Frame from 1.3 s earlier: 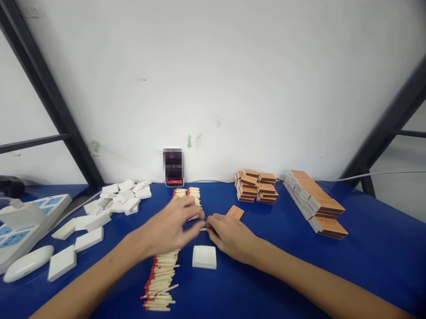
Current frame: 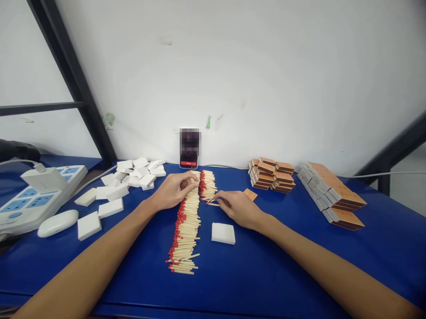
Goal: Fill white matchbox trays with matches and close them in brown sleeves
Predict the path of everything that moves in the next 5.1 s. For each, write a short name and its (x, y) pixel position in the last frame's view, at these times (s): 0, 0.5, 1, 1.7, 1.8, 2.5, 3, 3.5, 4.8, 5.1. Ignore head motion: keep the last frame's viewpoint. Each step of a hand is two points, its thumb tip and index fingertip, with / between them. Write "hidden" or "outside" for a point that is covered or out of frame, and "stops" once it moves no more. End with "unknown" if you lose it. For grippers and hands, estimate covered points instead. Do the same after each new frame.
small bunch of red-tipped matches: (213, 204) (214, 203) (216, 211) (216, 212) (216, 212) (217, 212) stops
left hand: (198, 184)/(197, 184) (193, 183)/(196, 183) (201, 191)/(201, 194) (202, 195)/(202, 199) (200, 193)/(199, 196) (183, 175)/(186, 181) (192, 179)/(182, 192) (185, 178)/(186, 183) (185, 178)/(186, 183) (200, 195)/(200, 199)
right hand: (219, 200)/(214, 201) (221, 201)/(215, 202) (223, 209)/(222, 213) (221, 207)/(220, 213) (220, 208)/(219, 215) (217, 203)/(211, 205) (218, 206)/(218, 207) (221, 209)/(221, 214) (219, 213)/(221, 216) (220, 209)/(220, 214)

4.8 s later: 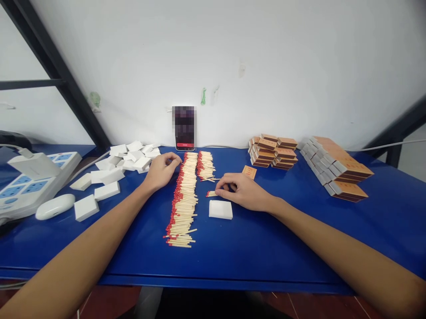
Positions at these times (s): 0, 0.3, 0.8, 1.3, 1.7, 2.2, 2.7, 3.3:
white matchbox tray: (220, 209) (220, 209) (222, 218) (219, 219) stops
left hand: (180, 159)/(181, 164) (195, 173)/(195, 178) (219, 225)/(220, 216) (174, 160)/(168, 172) (178, 164)/(173, 175) (179, 164)/(173, 176) stops
right hand: (216, 191)/(218, 195) (217, 187)/(217, 192) (214, 180)/(213, 182) (221, 178)/(220, 181) (223, 179)/(222, 183) (221, 183)/(221, 186) (217, 188)/(219, 191) (215, 190)/(220, 192)

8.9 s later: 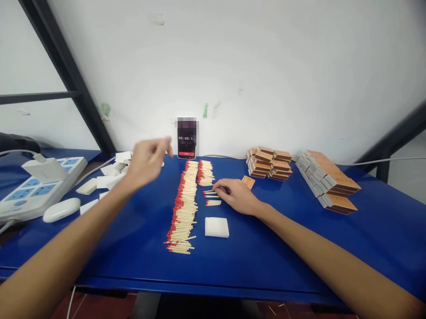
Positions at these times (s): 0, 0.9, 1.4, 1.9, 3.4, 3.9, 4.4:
right hand: (217, 190)/(213, 193) (221, 200)/(223, 201) (255, 257)/(261, 245) (282, 265)/(265, 257) (241, 234)/(204, 302) (219, 278)/outside (236, 315)/outside

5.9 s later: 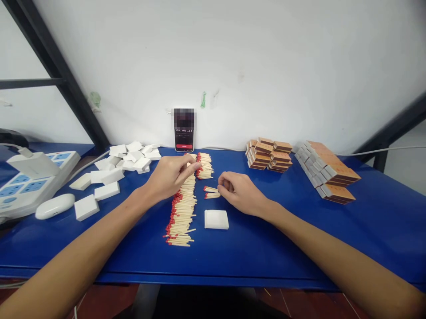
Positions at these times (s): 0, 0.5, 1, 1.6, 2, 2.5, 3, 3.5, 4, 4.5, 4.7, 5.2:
white matchbox tray: (216, 219) (216, 219) (216, 219) (214, 213) (214, 208) (213, 212) (216, 217) (215, 216) stops
small bunch of red-tipped matches: (212, 193) (212, 194) (213, 194) (212, 194) (214, 192) (211, 208) (215, 218) stops
left hand: (197, 161)/(191, 172) (191, 169)/(178, 184) (211, 209)/(205, 201) (208, 223)/(202, 208) (206, 219)/(199, 205) (209, 223)/(199, 210) (209, 228)/(202, 215) (209, 227)/(200, 213) stops
right hand: (220, 188)/(221, 191) (214, 194)/(215, 194) (217, 193)/(215, 196) (215, 193)/(216, 196) (218, 191)/(219, 193) (218, 208)/(221, 213) (219, 201)/(220, 198) (217, 197)/(215, 192) (221, 199)/(221, 200) (224, 199)/(227, 201) (223, 199)/(229, 202) (222, 213)/(224, 215)

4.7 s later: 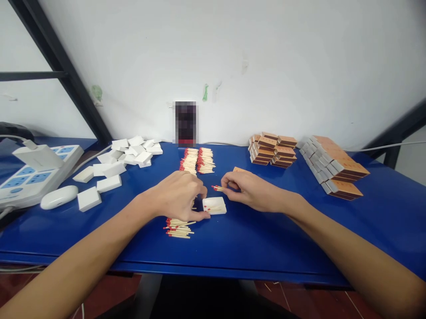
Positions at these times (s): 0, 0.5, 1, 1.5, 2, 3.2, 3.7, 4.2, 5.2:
left hand: (208, 215)/(199, 203) (210, 217)/(200, 203) (210, 216)/(202, 202) (210, 212)/(201, 197) (210, 214)/(204, 197) (172, 147)/(174, 161) (166, 154)/(170, 163) (171, 153)/(172, 164) (172, 153)/(172, 165)
right hand: (223, 192)/(229, 195) (223, 205)/(224, 208) (217, 210)/(220, 209) (219, 201)/(221, 205) (218, 177)/(213, 175) (211, 173)/(207, 176) stops

